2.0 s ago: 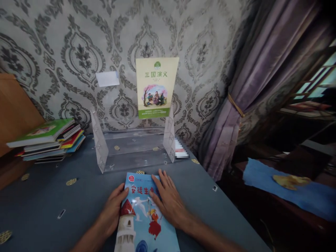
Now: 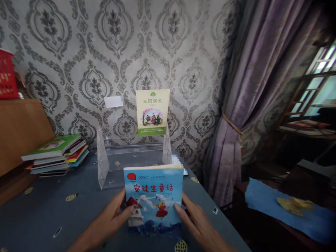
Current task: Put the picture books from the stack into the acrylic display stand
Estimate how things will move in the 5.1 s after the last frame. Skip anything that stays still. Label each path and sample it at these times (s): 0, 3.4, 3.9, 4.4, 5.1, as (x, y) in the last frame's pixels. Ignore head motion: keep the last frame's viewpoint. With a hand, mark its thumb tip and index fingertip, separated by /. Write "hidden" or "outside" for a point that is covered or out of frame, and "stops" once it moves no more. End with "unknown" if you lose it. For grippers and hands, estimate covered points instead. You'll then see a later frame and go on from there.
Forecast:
blue fairy-tale picture book: (154, 204) (152, 101) (153, 103) (149, 110) (150, 112)
left hand: (138, 208)/(139, 193) (137, 110)/(140, 101) unknown

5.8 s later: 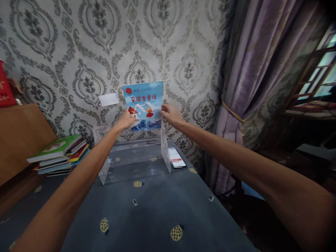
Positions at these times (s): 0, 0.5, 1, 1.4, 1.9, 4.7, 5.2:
right hand: (160, 113)/(157, 109) (159, 112)/(156, 110) (159, 111)/(155, 110) (161, 112)/(156, 110) (159, 148)/(154, 146) unknown

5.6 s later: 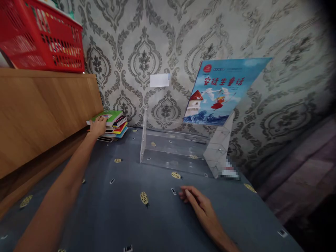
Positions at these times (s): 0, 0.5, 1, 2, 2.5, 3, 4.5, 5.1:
bright green picture book: (106, 117) (106, 118) (106, 118) (109, 128) (110, 145) (115, 162) (128, 187) (174, 211)
left hand: (104, 125)/(108, 119) (103, 125)/(107, 121) (105, 125)/(107, 123) (105, 140)/(111, 130) (106, 161)/(115, 148) (119, 183)/(121, 170) (116, 172)/(107, 174) (144, 199)/(131, 200)
right hand: (186, 190)/(179, 191) (184, 190)/(177, 192) (184, 191)/(176, 194) (182, 195)/(176, 197) (181, 195)/(175, 196) (181, 195)/(176, 198) (185, 195)/(178, 193) (194, 191)/(188, 186)

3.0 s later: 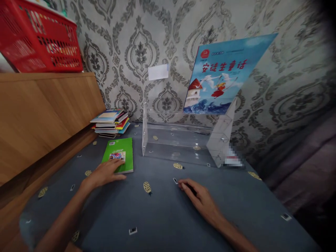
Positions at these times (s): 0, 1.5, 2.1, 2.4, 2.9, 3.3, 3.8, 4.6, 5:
bright green picture book: (118, 155) (132, 178) (174, 197) (188, 201) (189, 201) (189, 201) (188, 200) (188, 201) (189, 198)
left hand: (124, 174)/(124, 163) (120, 164)/(111, 167) (146, 187)/(134, 189) (156, 193)/(144, 195) (190, 187)/(190, 177) (187, 186)/(188, 179) (186, 186)/(188, 177) (201, 246)/(201, 212) (194, 232)/(204, 216)
right hand: (181, 183)/(177, 186) (185, 182)/(179, 181) (195, 179)/(189, 175) (202, 177)/(196, 175) (200, 178)/(194, 177) (199, 179)/(194, 178) (198, 179)/(193, 178) (197, 180)/(192, 178) (196, 180)/(192, 177)

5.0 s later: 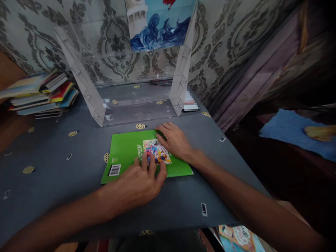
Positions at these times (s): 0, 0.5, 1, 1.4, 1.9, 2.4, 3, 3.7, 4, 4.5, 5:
bright green picture book: (148, 154) (147, 156) (147, 156) (147, 156) (147, 156) (147, 156) (147, 157) (151, 162) (153, 160) (168, 160) (163, 162)
left hand: (155, 178)/(163, 162) (157, 181)/(165, 167) (140, 140)/(142, 135) (137, 138)/(136, 136) (136, 138)/(136, 135) (137, 148)/(137, 140) (143, 193)/(142, 160) (138, 188)/(136, 170) (141, 187)/(135, 173) (175, 187)/(164, 182) (177, 189)/(165, 182)
right hand: (157, 134)/(155, 132) (157, 134)/(154, 132) (158, 134)/(154, 132) (158, 136)/(155, 132) (159, 136)/(155, 132) (159, 136)/(153, 131) (158, 137)/(153, 131) (164, 146)/(157, 137) (164, 147)/(157, 137) (161, 149)/(151, 141) (134, 162)/(120, 156)

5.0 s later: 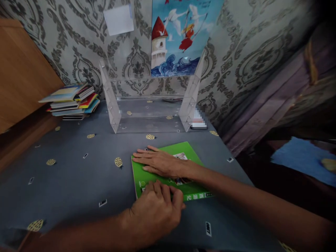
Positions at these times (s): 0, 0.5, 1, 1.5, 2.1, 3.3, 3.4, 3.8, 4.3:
bright green picture book: (169, 172) (173, 175) (173, 179) (169, 177) (164, 171) (164, 173) stops
left hand: (181, 200)/(170, 192) (177, 206)/(167, 191) (169, 207)/(161, 186) (151, 165)/(153, 154) (144, 145)/(145, 144) (145, 164)/(148, 159) (146, 162)/(149, 156) (144, 160)/(150, 151) (145, 160)/(148, 153)
right hand: (142, 169)/(130, 161) (170, 158)/(164, 145) (177, 157)/(173, 146) (178, 157)/(174, 147) (180, 155)/(175, 146) (178, 166)/(174, 168) (157, 159)/(149, 154) (137, 156)/(138, 143) (152, 157)/(151, 142)

